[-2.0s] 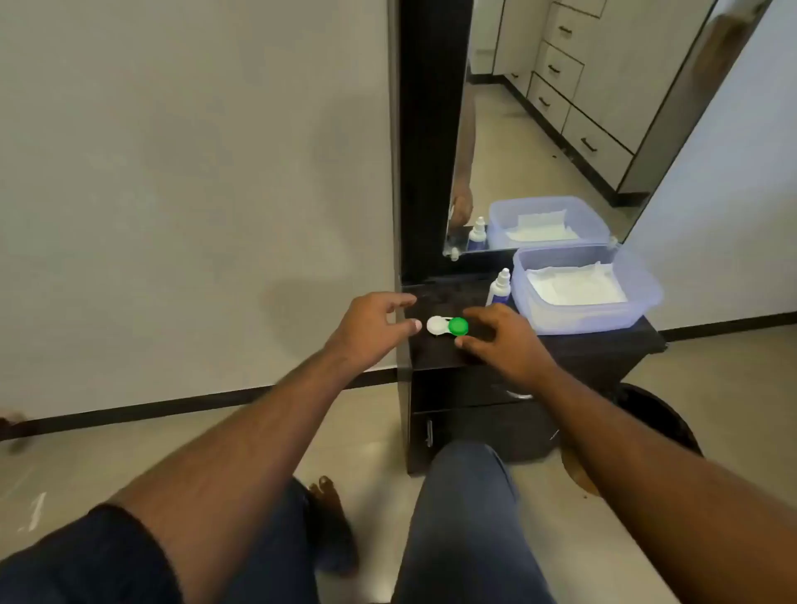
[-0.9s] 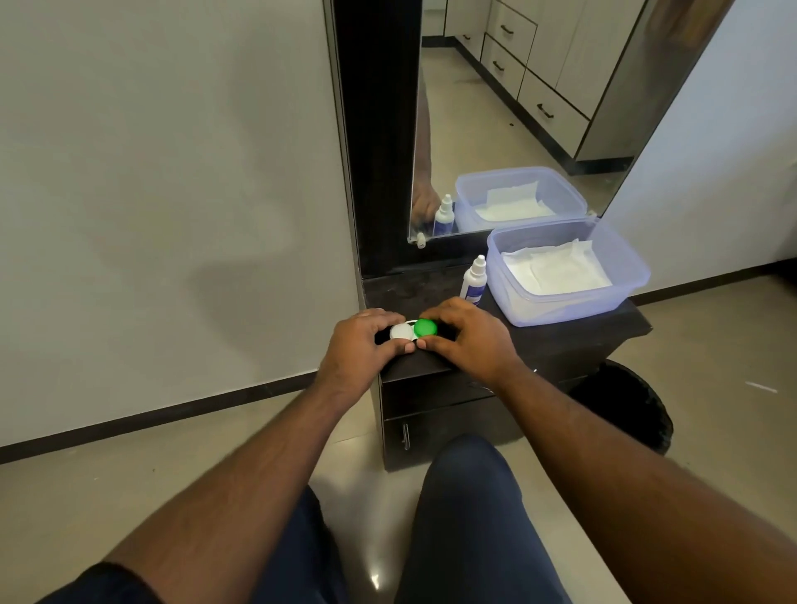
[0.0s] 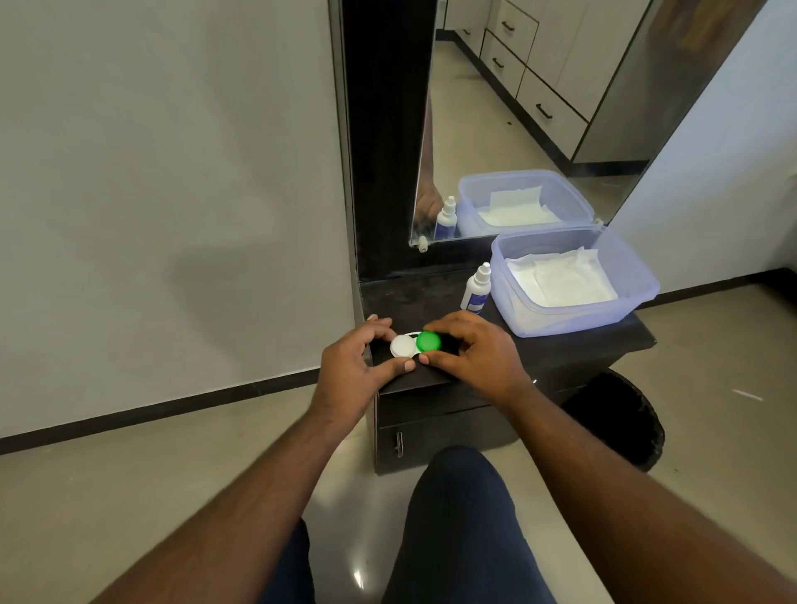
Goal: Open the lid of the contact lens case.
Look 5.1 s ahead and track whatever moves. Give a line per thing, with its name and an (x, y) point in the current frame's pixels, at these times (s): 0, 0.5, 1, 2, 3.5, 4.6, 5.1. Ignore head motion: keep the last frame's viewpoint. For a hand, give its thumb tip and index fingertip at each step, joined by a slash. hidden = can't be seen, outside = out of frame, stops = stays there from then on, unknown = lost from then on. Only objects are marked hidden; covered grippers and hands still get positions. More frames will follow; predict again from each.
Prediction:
translucent white lens case cap: (402, 345) (403, 340) (401, 344) (392, 309) stops
green lens case cap: (428, 341) (430, 340) (427, 341) (429, 341) (431, 346) (429, 326) (416, 309)
left hand: (412, 363)/(398, 337) (413, 362)/(395, 315) (409, 364)/(399, 327) (397, 300)/(385, 278) (414, 357)/(407, 328) stops
right hand: (423, 356)/(425, 326) (422, 355)/(424, 327) (422, 356)/(422, 327) (421, 356)/(421, 326) (428, 367)/(416, 327) (433, 331)/(427, 314) (426, 292)/(425, 308)

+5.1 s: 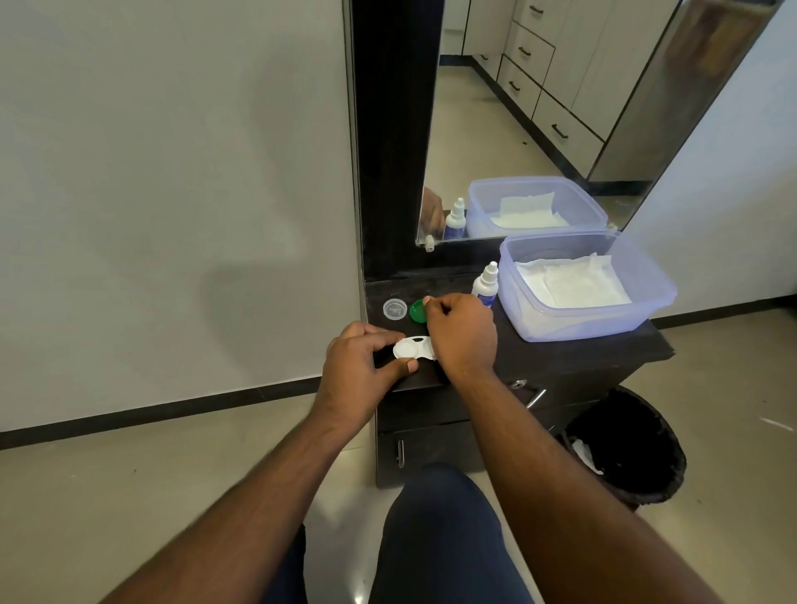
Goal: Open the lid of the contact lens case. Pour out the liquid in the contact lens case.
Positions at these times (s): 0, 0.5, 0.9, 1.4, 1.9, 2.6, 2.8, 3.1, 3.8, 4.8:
white contact lens case: (417, 349) (419, 349) (434, 351) (592, 377) (747, 404) (733, 410) (727, 408) (723, 397) hidden (703, 393)
left hand: (415, 359)/(407, 327) (416, 361)/(408, 330) (433, 358)/(422, 330) (561, 400)/(559, 351) (685, 376)/(692, 344) (668, 359)/(678, 349) (670, 359)/(680, 349) (670, 359)/(678, 351) (674, 358)/(682, 350) (688, 362)/(688, 367)
right hand: (430, 294)/(429, 311) (449, 316)/(443, 305) (448, 374)/(446, 327) (601, 399)/(607, 363) (750, 423)/(757, 401) (735, 422)/(739, 404) (734, 416)/(733, 392) (729, 402)/(719, 381) (743, 383)/(722, 370) (722, 407)/(716, 373)

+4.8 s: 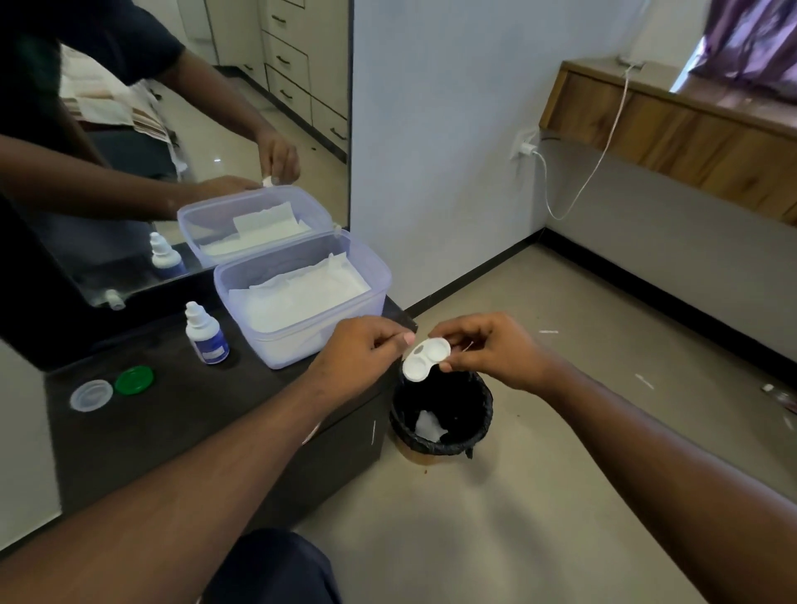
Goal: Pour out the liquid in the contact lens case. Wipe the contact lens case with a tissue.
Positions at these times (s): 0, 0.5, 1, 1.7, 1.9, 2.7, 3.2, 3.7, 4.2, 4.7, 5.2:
white contact lens case: (426, 359) (278, 411) (239, 397) (238, 393) (237, 393) (230, 390) (104, 478) (3, 563) (48, 524) outside (1, 486)
white tissue: (301, 293) (301, 293) (301, 293) (294, 297) (294, 298) (294, 254) (186, 429) (59, 575) (83, 532) outside (85, 509)
left hand: (410, 335)/(415, 338) (266, 401)/(271, 404) (227, 394)/(231, 394) (223, 388)/(229, 390) (223, 388)/(230, 388) (217, 384)/(220, 388) (88, 474)/(83, 487) outside (24, 528)/(36, 528) outside outside
right hand: (442, 365)/(429, 338) (327, 361)/(318, 337) (304, 304)/(309, 290) (316, 292)/(322, 274) (294, 282)/(307, 263) (327, 205)/(308, 212) (181, 384)/(188, 346) (52, 528)/(44, 530) (116, 544)/(77, 524) outside (90, 451)/(81, 431)

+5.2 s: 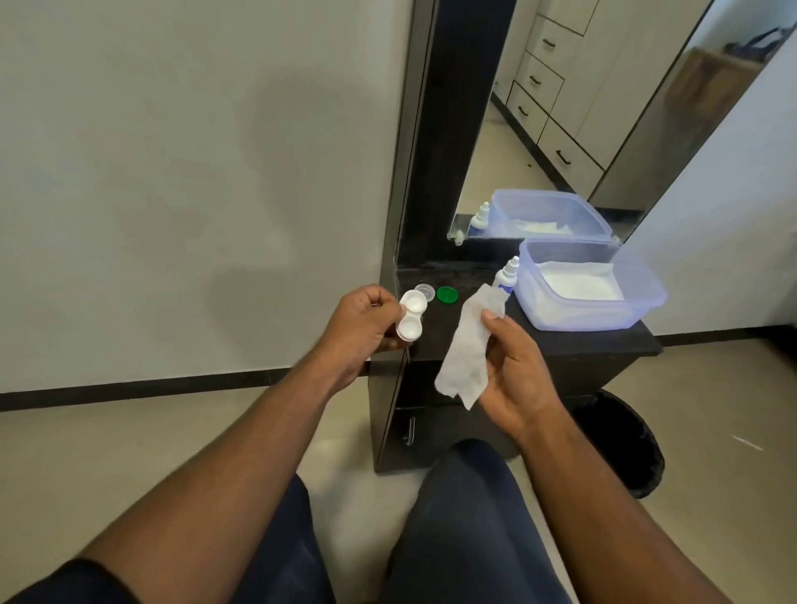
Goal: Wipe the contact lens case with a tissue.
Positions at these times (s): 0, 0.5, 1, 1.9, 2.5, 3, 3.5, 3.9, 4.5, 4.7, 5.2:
white contact lens case: (411, 315) (425, 318) (433, 327) (433, 326) (433, 327) (431, 326) (434, 326) (434, 329) (441, 327) (439, 326) (433, 332)
white tissue: (471, 346) (454, 310) (439, 324) (438, 322) (440, 323) (433, 323) (440, 323) (442, 321) (503, 337) (454, 307) (427, 320)
left hand: (403, 309)/(403, 313) (429, 309)/(431, 310) (440, 315)/(444, 314) stops
right hand: (477, 316)/(464, 304) (463, 324)/(449, 314) (451, 356)/(440, 332) (442, 340)/(422, 323) (445, 336)/(424, 325) (437, 331)/(422, 322) (446, 333)/(426, 318) (448, 337)/(424, 311) (507, 293)/(491, 291) (459, 315)/(450, 300) (452, 346)/(431, 327)

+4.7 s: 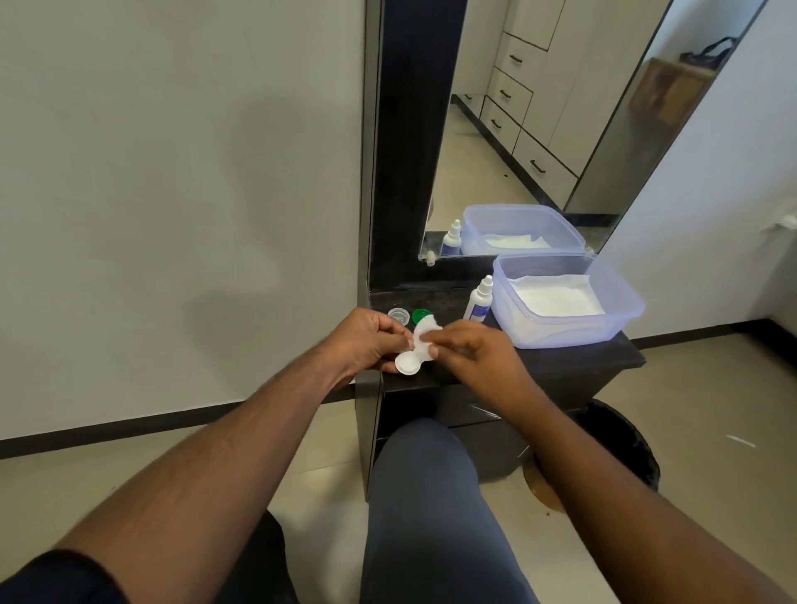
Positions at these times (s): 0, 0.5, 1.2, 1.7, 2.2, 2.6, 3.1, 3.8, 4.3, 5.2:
white contact lens case: (415, 356) (409, 363) (406, 363) (415, 355) (415, 354) (418, 362) (416, 366) (422, 364) (432, 362) (434, 360)
white tissue: (427, 336) (400, 352) (487, 335) (440, 416) (447, 389) (439, 338) (427, 359) (435, 354) (444, 349) (479, 366)
left hand: (414, 347)/(415, 346) (410, 348)/(416, 345) (416, 345)/(418, 347) (411, 349)/(415, 346) (409, 350)/(412, 347) (413, 352)/(421, 349) (415, 353)/(425, 352) (423, 352)/(419, 351) (424, 349)/(426, 365) (423, 353)/(424, 362)
right hand: (433, 345)/(422, 329) (429, 377)/(404, 359) (428, 377)/(419, 364) (409, 369)/(398, 359) (417, 363)/(405, 361) (453, 348)/(439, 323) (458, 384)/(439, 361) (449, 374)/(444, 370) (473, 370)/(450, 341) (467, 333)/(458, 320)

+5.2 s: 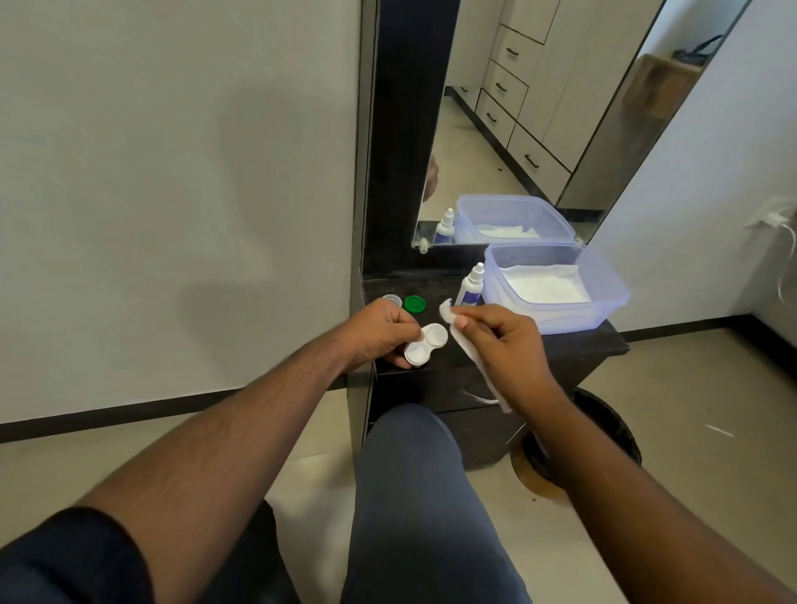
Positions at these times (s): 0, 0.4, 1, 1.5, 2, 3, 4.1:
white contact lens case: (426, 345) (425, 350) (426, 352) (428, 346) (423, 345) (417, 335) (408, 324)
white tissue: (470, 349) (432, 338) (438, 357) (433, 346) (442, 355) (420, 346) (416, 353)
right hand: (459, 317)/(449, 304) (464, 353)/(436, 332) (439, 337)/(431, 341) (437, 360)/(435, 348) (430, 346)/(430, 341) (420, 358)/(418, 348) (412, 328)/(407, 331)

